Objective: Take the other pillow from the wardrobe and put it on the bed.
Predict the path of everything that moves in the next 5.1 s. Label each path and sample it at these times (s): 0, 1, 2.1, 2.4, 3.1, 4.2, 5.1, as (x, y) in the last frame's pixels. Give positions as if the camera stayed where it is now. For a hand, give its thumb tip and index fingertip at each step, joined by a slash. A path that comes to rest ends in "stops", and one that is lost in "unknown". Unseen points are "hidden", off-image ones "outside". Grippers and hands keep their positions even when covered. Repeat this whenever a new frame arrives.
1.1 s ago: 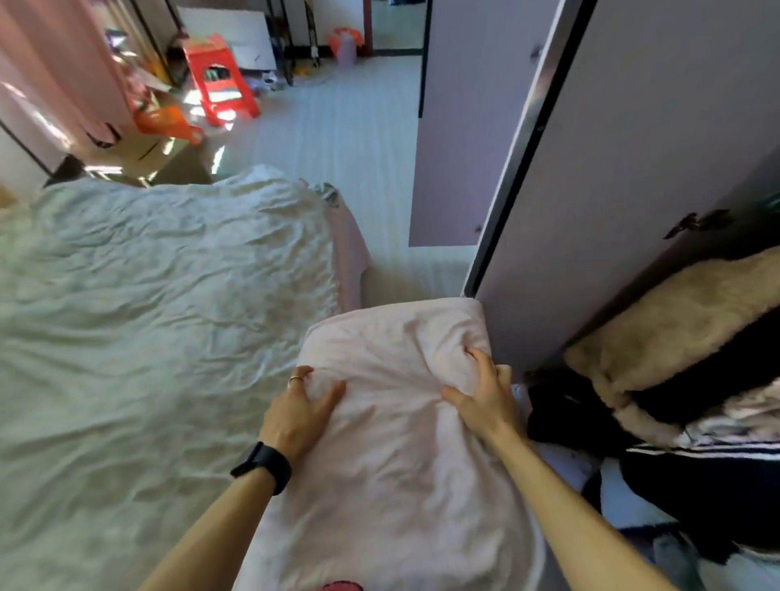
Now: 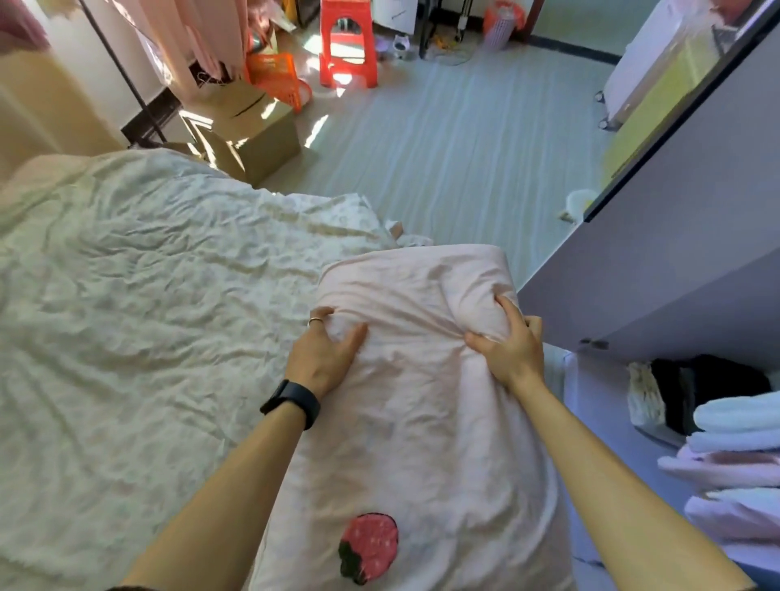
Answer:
pink pillow with strawberry patch: (417, 402) (419, 104) outside outside outside outside outside
left hand: (364, 321)/(334, 308) (372, 55)/(348, 59) outside outside outside outside outside
right hand: (468, 332)/(496, 294) (435, 57)/(445, 32) outside outside outside outside outside

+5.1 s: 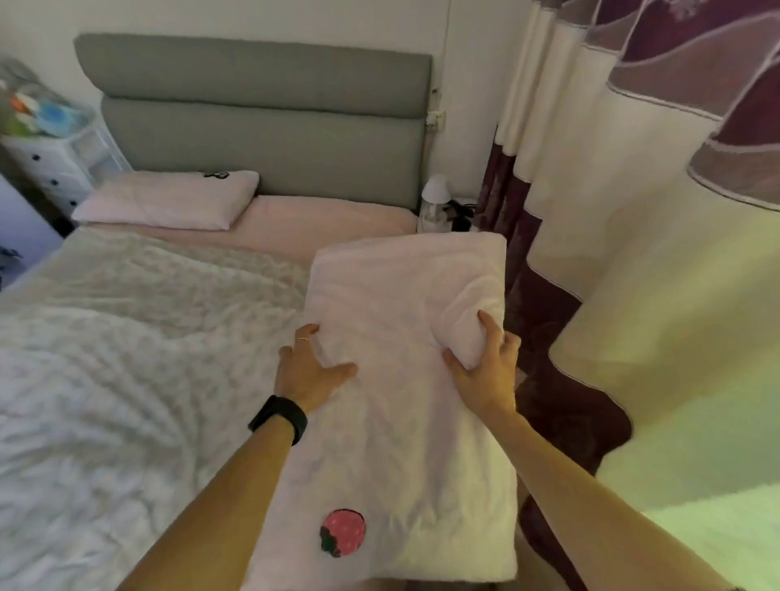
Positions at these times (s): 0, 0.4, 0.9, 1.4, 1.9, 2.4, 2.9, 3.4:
pink pillow with strawberry patch: (400, 390) (404, 276) (396, 203) (359, 167) (336, 165) (317, 190) (315, 197) (323, 194)
left hand: (357, 362)/(319, 324) (371, 256)/(339, 237) (365, 188)/(337, 180) (333, 158)/(307, 162) (314, 168)/(294, 179) (309, 190)/(290, 199) (331, 204)/(312, 216) (315, 197)/(297, 199)
right hand: (446, 349)/(484, 313) (437, 244)/(460, 217) (413, 174)/(426, 151) (364, 141)/(366, 124) (325, 145)/(316, 133) (331, 181)/(325, 175) (348, 187)/(344, 183) (323, 189)/(313, 184)

